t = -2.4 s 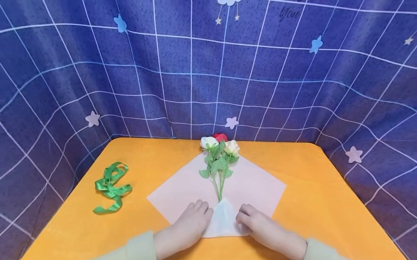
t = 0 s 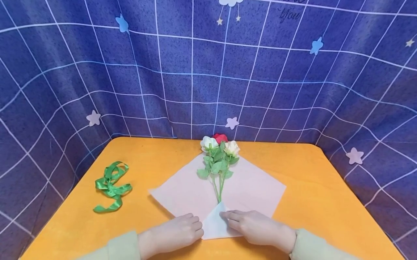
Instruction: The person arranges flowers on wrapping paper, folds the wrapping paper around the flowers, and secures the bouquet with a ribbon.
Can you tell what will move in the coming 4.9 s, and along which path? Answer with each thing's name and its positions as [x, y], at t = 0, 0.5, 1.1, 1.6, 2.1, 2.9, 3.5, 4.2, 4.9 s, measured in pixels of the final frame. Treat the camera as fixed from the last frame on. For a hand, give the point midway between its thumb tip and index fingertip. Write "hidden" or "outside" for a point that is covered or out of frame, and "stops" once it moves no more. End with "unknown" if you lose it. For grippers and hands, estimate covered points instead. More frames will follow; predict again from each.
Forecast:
pale pink wrapping paper: [219, 195] [223, 193] [234, 192] stops
left hand: [194, 235] [199, 232] [221, 225] [220, 233] [218, 242] [214, 221] [206, 197] [201, 172] [199, 160]
right hand: [226, 222] [217, 225] [224, 230] [238, 225] [227, 231] [223, 245] stops

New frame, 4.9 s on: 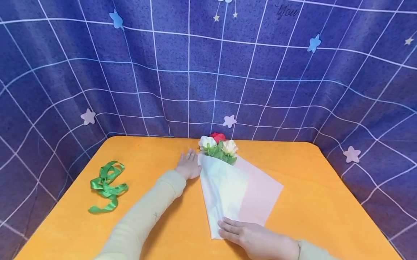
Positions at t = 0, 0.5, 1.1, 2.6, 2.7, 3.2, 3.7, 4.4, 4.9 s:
pale pink wrapping paper: [233, 192] [232, 192] [232, 192] [233, 191] [232, 191] [221, 187] [218, 189] [215, 189] [215, 189]
left hand: [196, 159] [213, 191] [217, 238] [224, 248] [223, 246] [223, 246] [221, 245] [221, 250] [220, 255]
right hand: [220, 247] [225, 239] [229, 237] [264, 169] [262, 163] [239, 156] [224, 162] [210, 188] [210, 204]

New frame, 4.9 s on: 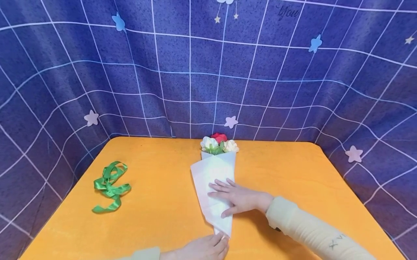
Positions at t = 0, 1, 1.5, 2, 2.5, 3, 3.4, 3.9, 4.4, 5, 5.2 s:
left hand: [222, 254] [224, 245] [224, 245] [223, 247] [223, 246] [224, 246] [223, 245] [221, 238] [222, 233] [222, 230] [222, 234]
right hand: [212, 205] [216, 199] [223, 217] [225, 209] [227, 190] [228, 172] [230, 163] [234, 160] [235, 190] [223, 198] [218, 196]

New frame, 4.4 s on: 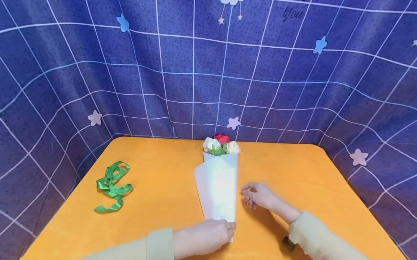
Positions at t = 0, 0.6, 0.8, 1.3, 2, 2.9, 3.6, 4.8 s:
pale pink wrapping paper: [218, 190] [220, 191] [221, 193] [228, 191] [260, 184] [268, 193] stops
left hand: [223, 235] [224, 232] [224, 237] [233, 242] [265, 239] [280, 247] [274, 249] [250, 221]
right hand: [237, 192] [225, 199] [220, 198] [227, 196] [259, 191] unknown

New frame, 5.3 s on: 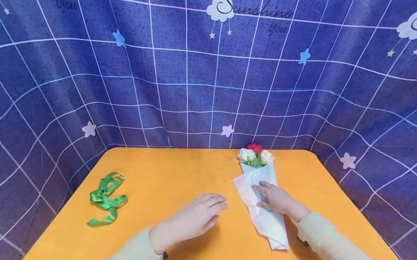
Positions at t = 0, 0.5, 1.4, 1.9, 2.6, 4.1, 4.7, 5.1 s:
green satin ribbon: [108, 199] [108, 199] [108, 199] [109, 194] [121, 186] [178, 172] [192, 185] [199, 185]
left hand: [219, 211] [190, 201] [132, 202] [117, 205] [124, 193] [186, 159] [209, 160] [220, 163]
right hand: [251, 196] [251, 196] [251, 196] [251, 196] [251, 196] [249, 195] [248, 188] [245, 183]

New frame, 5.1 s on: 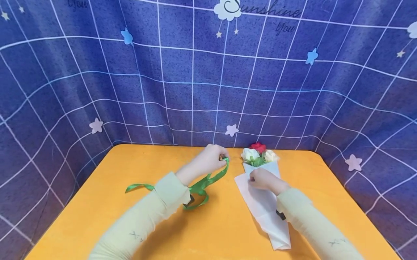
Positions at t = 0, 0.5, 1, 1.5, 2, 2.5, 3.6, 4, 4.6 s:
green satin ribbon: [204, 183] [207, 184] [214, 185] [215, 184] [209, 185] [209, 181] [215, 170] [214, 173] [212, 184]
left hand: [224, 162] [228, 164] [234, 167] [230, 173] [221, 174] [201, 170] [165, 169] [156, 172] [154, 177]
right hand: [249, 182] [240, 173] [234, 172] [237, 175] [235, 177] [239, 177] [267, 161] [268, 164] [255, 176]

